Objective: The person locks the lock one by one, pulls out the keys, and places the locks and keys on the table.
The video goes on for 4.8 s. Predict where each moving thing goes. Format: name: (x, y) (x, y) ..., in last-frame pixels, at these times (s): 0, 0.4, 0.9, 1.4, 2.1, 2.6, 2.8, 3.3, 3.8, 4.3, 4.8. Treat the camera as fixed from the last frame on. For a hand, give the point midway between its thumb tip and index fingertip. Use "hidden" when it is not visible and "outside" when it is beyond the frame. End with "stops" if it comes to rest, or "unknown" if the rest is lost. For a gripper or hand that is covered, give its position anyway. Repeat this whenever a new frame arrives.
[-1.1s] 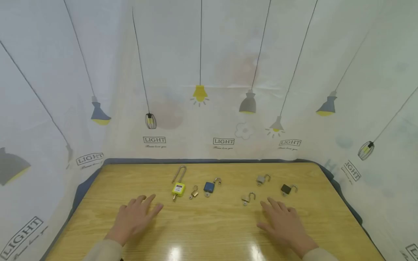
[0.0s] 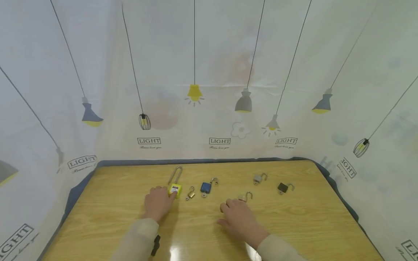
yellow long-shackle padlock: (175, 189) (175, 188) (175, 188) (175, 191) (175, 194) (176, 194) (179, 195) (194, 203) (208, 212) (213, 215) (211, 215)
large silver key: hidden hidden hidden hidden (173, 205) (175, 205) (178, 205) (192, 215) (205, 227) (209, 229) (207, 229)
left hand: (174, 191) (177, 191) (178, 193) (178, 194) (177, 193) (177, 189) (179, 190) (194, 197) (208, 205) (213, 208) (212, 208)
right hand: (221, 213) (216, 214) (216, 216) (218, 217) (218, 216) (217, 216) (216, 211) (217, 195) (221, 179) (217, 172) (219, 175)

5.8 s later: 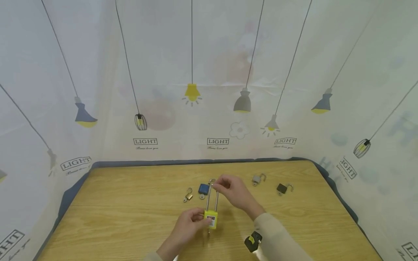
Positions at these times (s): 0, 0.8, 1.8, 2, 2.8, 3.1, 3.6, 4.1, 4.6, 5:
yellow long-shackle padlock: (210, 219) (204, 212) (204, 212) (204, 212) (202, 212) (203, 213) (202, 213) (201, 210) (203, 209) (202, 205)
large silver key: (210, 233) (204, 226) (203, 226) (203, 225) (202, 225) (203, 225) (201, 225) (201, 224) (202, 224) (202, 220)
left hand: (212, 211) (205, 205) (204, 204) (204, 204) (203, 204) (203, 205) (202, 205) (202, 203) (203, 201) (202, 198)
right hand: (214, 184) (212, 214) (202, 221) (202, 220) (202, 221) (202, 221) (202, 222) (202, 221) (203, 220) (203, 213)

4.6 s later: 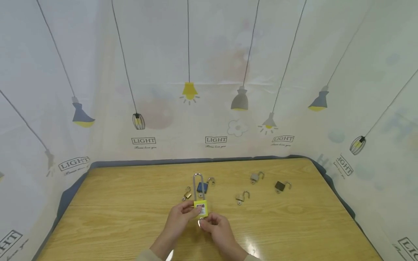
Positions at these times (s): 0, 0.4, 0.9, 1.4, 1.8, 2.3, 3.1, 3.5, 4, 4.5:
yellow long-shackle padlock: (201, 207) (200, 203) (199, 204) (195, 200) (192, 200) (179, 201) (156, 209) (152, 210) stops
large silver key: (201, 222) (201, 218) (201, 218) (199, 220) (197, 225) (196, 228) (192, 231) (186, 232) (171, 236) (153, 242)
left hand: (201, 200) (200, 196) (198, 196) (194, 193) (193, 193) (181, 195) (158, 202) (154, 204) (151, 205) (149, 205)
right hand: (202, 218) (201, 211) (200, 212) (199, 219) (199, 223) (198, 227) (193, 231) (187, 230) (174, 232) (157, 239)

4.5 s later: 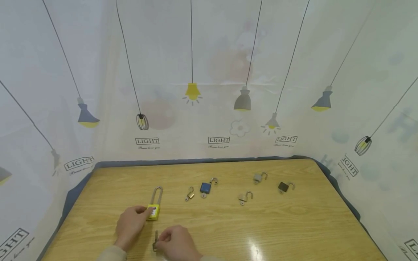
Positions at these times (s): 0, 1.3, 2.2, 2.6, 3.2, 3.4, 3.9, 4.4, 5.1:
large silver key: (156, 241) (148, 235) stops
small brass padlock: (191, 194) (191, 194) (191, 194) (191, 194) (192, 194) (192, 194) (191, 194) (197, 196) (211, 205)
left hand: (153, 205) (147, 202) (169, 194) (190, 191) (192, 193) (193, 193) (193, 194) (198, 194) (210, 204)
right hand: (160, 239) (153, 231) (194, 220) (211, 216) (222, 216) (221, 217) (221, 218) (222, 211) (218, 197)

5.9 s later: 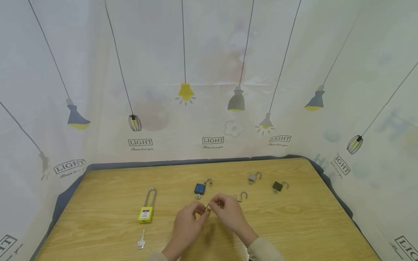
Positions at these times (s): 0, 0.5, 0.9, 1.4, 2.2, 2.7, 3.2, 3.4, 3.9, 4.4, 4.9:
small brass padlock: (207, 210) (209, 211) (209, 211) (209, 214) (209, 214) (205, 211) (204, 210) (204, 210) (203, 209) (197, 203) (195, 202)
small silver key: hidden hidden hidden (208, 222) (208, 222) (205, 220) (204, 218) (204, 217) (203, 217) (199, 226) (198, 224)
left hand: (209, 207) (211, 208) (211, 208) (211, 209) (211, 209) (207, 204) (206, 203) (206, 203) (205, 203) (200, 198) (197, 197)
right hand: (210, 199) (209, 200) (209, 201) (209, 202) (210, 203) (212, 208) (204, 214) (204, 213) (204, 213) (202, 221) (200, 222)

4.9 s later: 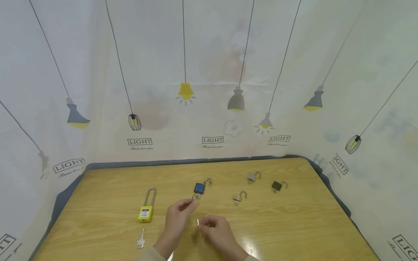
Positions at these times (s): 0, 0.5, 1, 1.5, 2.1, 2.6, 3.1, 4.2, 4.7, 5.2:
small brass padlock: (195, 202) (191, 205) (172, 208) (166, 212) stops
small silver key: (198, 223) (200, 224) (200, 224) (198, 225) (197, 224) (197, 224) (193, 225) (163, 233) hidden hidden
left hand: (197, 196) (194, 200) (175, 204) (169, 208) (169, 209) (167, 210) (163, 206) (150, 205) (152, 206) (154, 207)
right hand: (200, 221) (201, 223) (202, 222) (200, 223) (199, 221) (198, 222) (194, 224) (168, 230) stops

